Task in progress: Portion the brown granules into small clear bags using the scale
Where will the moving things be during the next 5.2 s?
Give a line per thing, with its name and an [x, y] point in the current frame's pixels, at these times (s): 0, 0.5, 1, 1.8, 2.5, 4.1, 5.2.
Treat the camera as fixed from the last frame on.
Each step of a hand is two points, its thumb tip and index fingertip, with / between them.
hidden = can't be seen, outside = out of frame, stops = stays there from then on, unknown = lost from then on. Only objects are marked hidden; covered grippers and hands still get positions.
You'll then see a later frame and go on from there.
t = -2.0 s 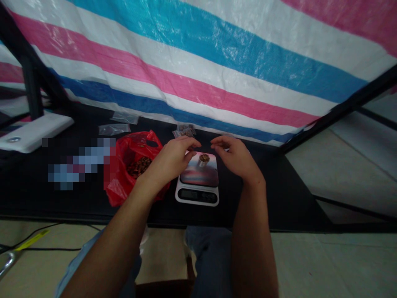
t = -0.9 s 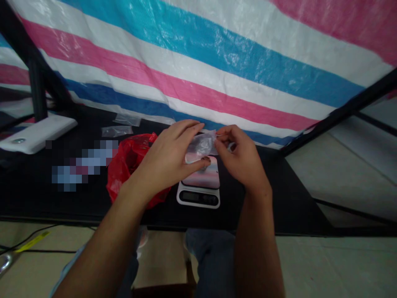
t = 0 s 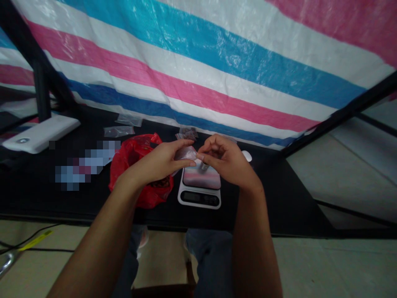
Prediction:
small clear zip bag: [187, 154] [184, 153] [194, 161] [192, 161] [191, 154] [184, 143] [184, 143]
small portion of brown granules: [207, 160] [207, 160] [205, 161] [197, 159] hidden [175, 147] [175, 147]
left hand: [198, 163]/[196, 142] [195, 160]/[195, 146] [197, 168]/[202, 152] [200, 168]/[206, 152] [197, 161]/[201, 143] [146, 149]/[139, 138] [154, 172]/[161, 169]
right hand: [195, 154]/[202, 153] [214, 156]/[211, 147] [206, 167]/[205, 161] [203, 162]/[197, 154] [198, 159]/[193, 146] [169, 171]/[159, 175] [166, 171]/[160, 175]

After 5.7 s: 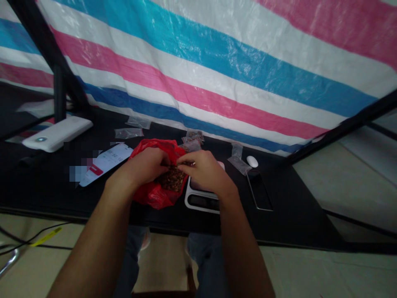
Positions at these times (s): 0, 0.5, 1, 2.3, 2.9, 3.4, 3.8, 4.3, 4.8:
left hand: [165, 168]/[169, 171] [171, 170]/[173, 171] [172, 170]/[174, 171] [181, 171]/[183, 172] [210, 161]/[212, 163] [215, 164]/[218, 166] [215, 164]/[218, 166] [222, 163]/[225, 160] [213, 151]/[219, 153]
right hand: [181, 166]/[174, 168] [214, 160]/[209, 159] [216, 162]/[210, 163] [218, 151]/[215, 149] [225, 151]/[221, 151] [227, 153]/[223, 152] [222, 169]/[220, 170] [224, 173]/[221, 177] [220, 161]/[214, 162]

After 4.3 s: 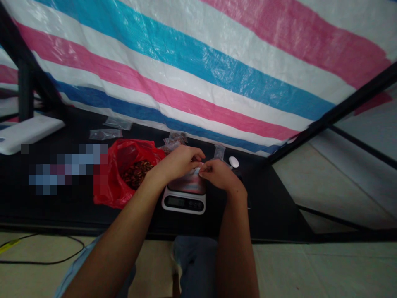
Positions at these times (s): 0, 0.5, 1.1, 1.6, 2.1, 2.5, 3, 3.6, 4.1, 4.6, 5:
left hand: [201, 164]/[205, 161] [190, 152]/[197, 154] [136, 176]/[148, 174] [137, 175]/[145, 175] [141, 175]/[147, 176] [140, 175]/[148, 176] [136, 175]/[144, 178] [134, 175]/[141, 179] [139, 175]/[144, 175] [136, 175]/[142, 176] [135, 178]/[144, 175]
right hand: [204, 174]/[201, 178] [198, 162]/[193, 163] [156, 180]/[149, 179] [152, 176]/[147, 179] unknown

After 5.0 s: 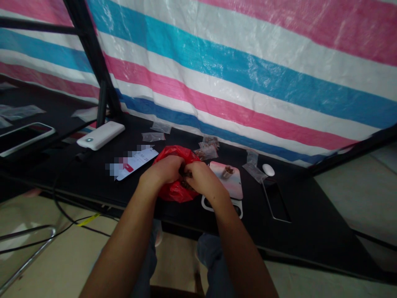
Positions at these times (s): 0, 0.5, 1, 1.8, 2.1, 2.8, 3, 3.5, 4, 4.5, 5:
left hand: [178, 177]/[184, 175] [178, 171]/[185, 174] [183, 174]/[187, 176] [191, 174]/[195, 176] [187, 175]/[192, 178] [209, 172]/[212, 174] [222, 169]/[225, 170] [231, 168]/[235, 170] [232, 169]/[237, 171] [232, 167]/[241, 167] [233, 170]/[239, 167]
right hand: [189, 177]/[183, 179] [191, 174]/[187, 174] [231, 166]/[229, 164] [226, 159]/[221, 159] [215, 162]/[213, 160] [237, 165]/[232, 163] [242, 168]/[236, 166] [240, 166]/[236, 160] [240, 167]/[235, 160] [240, 167]/[235, 162] [238, 171]/[235, 166]

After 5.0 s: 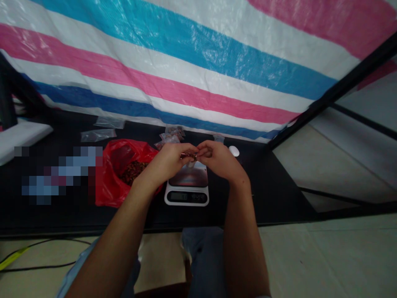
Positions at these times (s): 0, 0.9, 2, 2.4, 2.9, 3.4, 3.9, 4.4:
small clear zip bag: [167, 141] [167, 141] [167, 141] [171, 141] [176, 140] [156, 130] [177, 160] [177, 161]
left hand: [193, 158]/[200, 154] [194, 153]/[201, 150] [192, 153]/[200, 150] [178, 144]/[185, 138] [174, 149]/[179, 144] [170, 136]/[163, 120] [179, 167]/[182, 148] [185, 168]/[186, 149]
right hand: [199, 158]/[195, 153] [200, 171]/[201, 177] [197, 159]/[195, 160] [198, 155]/[195, 158] [202, 149]/[199, 150] [201, 159]/[199, 152] [192, 165]/[191, 159] [189, 167]/[184, 160]

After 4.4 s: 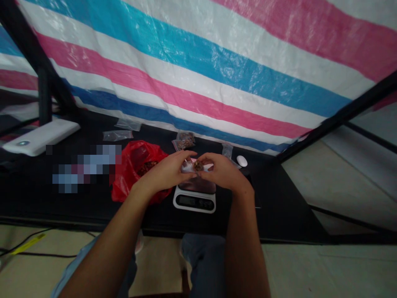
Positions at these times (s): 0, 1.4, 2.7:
small clear zip bag: [189, 166] [188, 161] [181, 159]
small portion of brown granules: [198, 166] hidden [178, 164]
left hand: [195, 174]/[198, 155] [190, 167]/[188, 147] [184, 148]/[184, 151]
right hand: [199, 173]/[194, 165] [201, 168]/[198, 157] [192, 156]/[193, 160]

